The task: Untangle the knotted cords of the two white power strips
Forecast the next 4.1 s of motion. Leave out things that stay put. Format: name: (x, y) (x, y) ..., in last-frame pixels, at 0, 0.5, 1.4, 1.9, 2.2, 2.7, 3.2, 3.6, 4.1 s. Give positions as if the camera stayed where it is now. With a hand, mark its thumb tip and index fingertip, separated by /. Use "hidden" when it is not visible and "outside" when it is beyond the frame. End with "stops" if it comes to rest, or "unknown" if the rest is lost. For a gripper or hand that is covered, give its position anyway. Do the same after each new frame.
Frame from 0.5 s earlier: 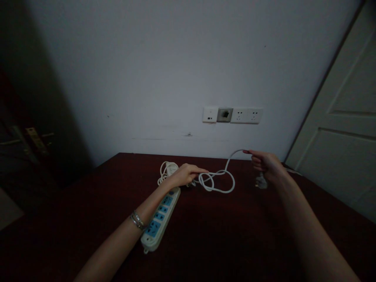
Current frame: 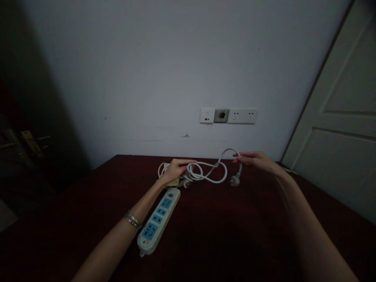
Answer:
white power strip cord with plug: (217, 164) (209, 172) (208, 179) (200, 179) (196, 180) (200, 188) (218, 184) (233, 176) (223, 170)
left hand: (192, 167)/(196, 162) (192, 167)/(195, 162) (202, 170)/(204, 170) (196, 155)/(196, 163) (197, 156)/(195, 162) (199, 160)/(198, 160) (211, 188)/(212, 191) (212, 201)/(209, 197) (198, 192)/(203, 183)
right hand: (236, 159)/(235, 158) (228, 156)/(233, 146) (216, 163)/(215, 154) (207, 159)/(203, 154) (201, 163)/(200, 150) (204, 162)/(204, 164) (217, 153)/(219, 159) (249, 136)/(247, 142) (305, 130)/(307, 136)

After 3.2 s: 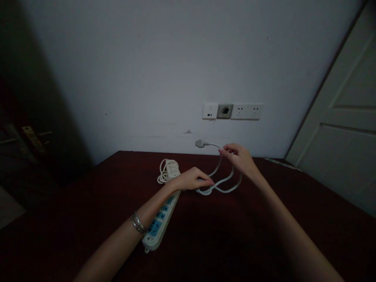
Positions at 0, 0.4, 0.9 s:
white power strip cord with plug: (221, 181) (237, 172) (225, 166)
left hand: (213, 185)/(214, 187) (214, 198)/(211, 193) (200, 188)/(205, 179)
right hand: (220, 149)/(222, 155) (254, 132)/(252, 138) (315, 126)/(317, 132)

